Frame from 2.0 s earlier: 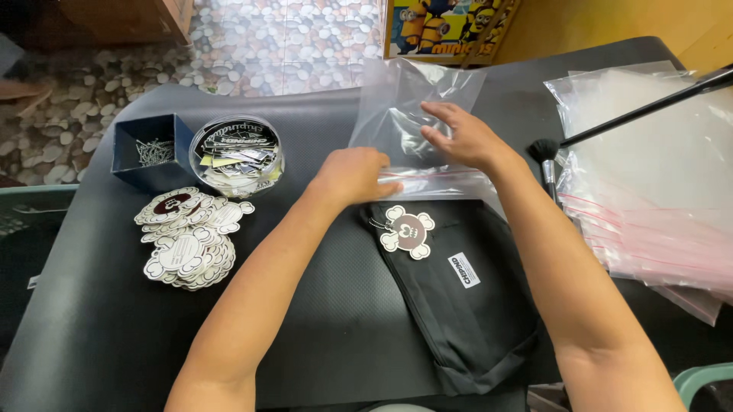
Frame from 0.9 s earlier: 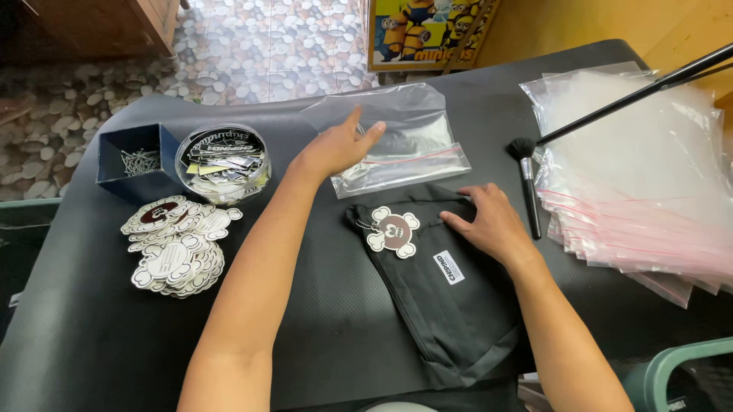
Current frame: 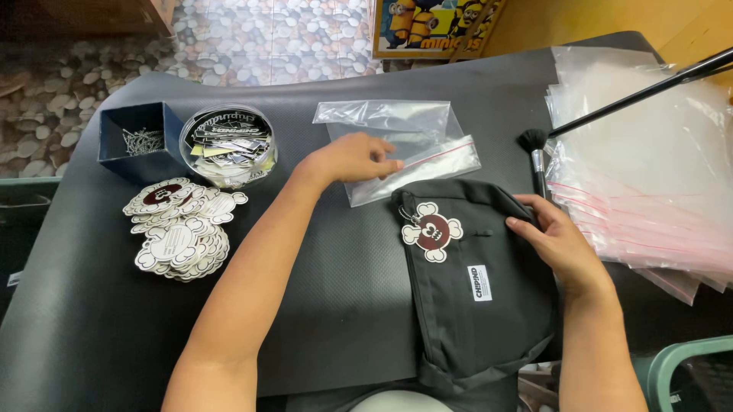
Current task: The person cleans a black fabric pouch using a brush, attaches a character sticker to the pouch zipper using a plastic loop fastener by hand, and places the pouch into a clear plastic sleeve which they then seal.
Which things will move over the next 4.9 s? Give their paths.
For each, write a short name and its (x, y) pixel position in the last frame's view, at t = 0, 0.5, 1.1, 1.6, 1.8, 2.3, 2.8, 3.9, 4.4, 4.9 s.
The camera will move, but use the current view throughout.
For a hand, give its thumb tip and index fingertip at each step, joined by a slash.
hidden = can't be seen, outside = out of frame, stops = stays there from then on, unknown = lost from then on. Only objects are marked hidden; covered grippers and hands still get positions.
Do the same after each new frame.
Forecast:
clear plastic zip sleeve: (397, 147) (406, 163) (404, 159) (403, 154) (404, 155) (418, 158) (399, 152) (404, 154) (405, 150) (403, 199)
black fabric pouch with skull tag: (479, 283) (499, 306) (500, 308) (500, 307) (496, 307) (477, 309) (429, 256) (417, 233) (413, 188) (409, 242)
left hand: (402, 166)/(381, 182) (408, 199)/(379, 196) (403, 231)/(390, 219) (396, 208)/(389, 211) (395, 208)/(387, 211) (389, 205)/(389, 222) (395, 215)/(395, 212) (363, 220)/(356, 220) (360, 212)/(357, 223) (357, 268)/(349, 287)
right hand: (510, 221)/(509, 199) (543, 263)/(545, 241) (544, 266)/(546, 247) (542, 266)/(544, 247) (537, 264)/(541, 245) (516, 255)/(513, 241) (496, 225)/(490, 213) (416, 328)/(410, 296) (416, 257)/(410, 242) (424, 234)/(427, 230)

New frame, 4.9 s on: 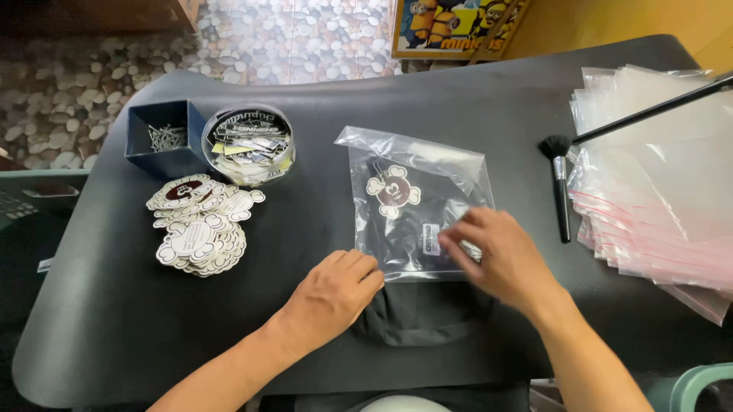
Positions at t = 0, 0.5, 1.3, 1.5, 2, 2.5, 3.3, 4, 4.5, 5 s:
clear plastic zip sleeve: (420, 206) (425, 191) (423, 192) (422, 193) stops
black fabric pouch with skull tag: (424, 250) (428, 250) (423, 203) (422, 195) stops
left hand: (371, 273)/(363, 292) (354, 284)/(351, 291) (351, 277)/(352, 290) (359, 285)/(355, 298) (382, 288)/(387, 265) (375, 267)/(376, 259) (349, 273)/(337, 257) (344, 283)/(346, 268) (372, 289)/(382, 264) (370, 279)/(376, 271)
right hand: (439, 242)/(443, 237) (403, 343)/(407, 306) (424, 279)/(433, 258) (445, 256)/(425, 237) (446, 263)/(439, 255) (391, 270)/(390, 256) (511, 273)/(508, 243) (500, 269)/(496, 261) (443, 295)/(451, 259) (388, 276)/(385, 254)

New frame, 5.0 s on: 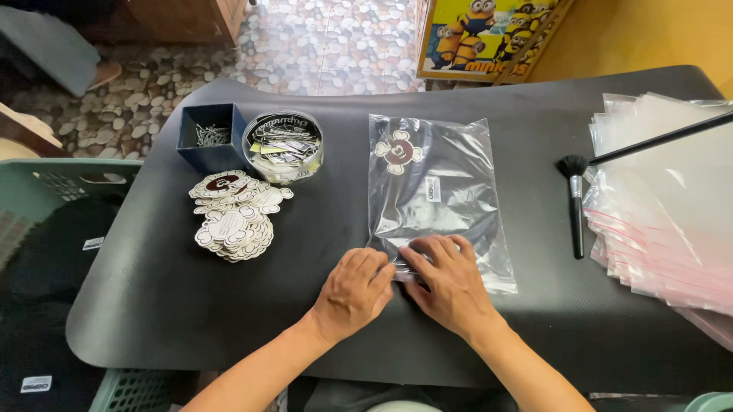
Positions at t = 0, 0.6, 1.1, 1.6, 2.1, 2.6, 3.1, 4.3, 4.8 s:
clear plastic zip sleeve: (436, 199) (437, 200) (431, 191) (434, 196) (432, 196) (431, 197) (424, 197) (423, 186) (428, 196)
black rectangular logo sticker: hidden hidden hidden hidden hidden hidden hidden (284, 128) (336, 115)
left hand: (387, 274)/(393, 267) (371, 274)/(379, 274) (368, 266)/(376, 275) (360, 275)/(347, 256) (358, 280)/(362, 267) (368, 288)/(364, 265) (379, 284)/(374, 269) (374, 276)/(367, 280) (382, 274)/(383, 269)
right hand: (404, 273)/(402, 252) (392, 273)/(392, 254) (392, 252)/(390, 245) (513, 272)/(525, 255) (505, 278)/(506, 270) (506, 281)/(502, 278) (451, 216)/(451, 217) (300, 132)/(292, 125) (348, 121)/(339, 117)

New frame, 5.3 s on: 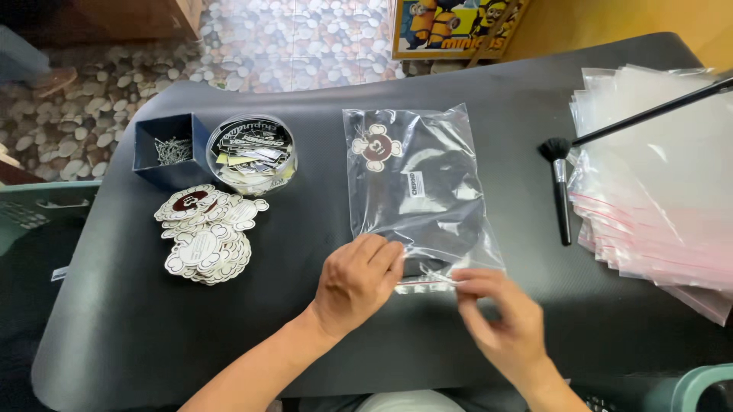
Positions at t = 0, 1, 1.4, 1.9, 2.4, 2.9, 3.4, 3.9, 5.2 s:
clear plastic zip sleeve: (418, 195) (417, 192) (419, 196) (420, 197) (425, 216) (434, 223) (460, 217) (416, 238) (397, 242)
black fabric pouch with skull tag: (418, 195) (418, 195) (419, 194) (420, 194) (425, 212) (434, 218) (452, 217) (416, 238) (397, 245)
black rectangular logo sticker: (440, 276) (430, 185) (430, 183) (430, 184) (440, 197) (448, 203) (458, 192) (408, 213) (383, 221)
left hand: (398, 249)/(397, 253) (372, 271)/(381, 269) (360, 276)/(348, 265) (360, 280)/(354, 253) (391, 306)/(377, 263) (429, 279)/(427, 279) (389, 164)/(374, 147) (382, 304)/(355, 284) (371, 134)/(364, 120)
right hand: (464, 288)/(459, 283) (408, 264)/(414, 221) (513, 275)/(527, 254) (506, 267)/(508, 244) (528, 281)/(507, 280) (497, 281)/(495, 280) (532, 232)/(539, 231) (449, 158)/(447, 148) (460, 139)/(474, 136)

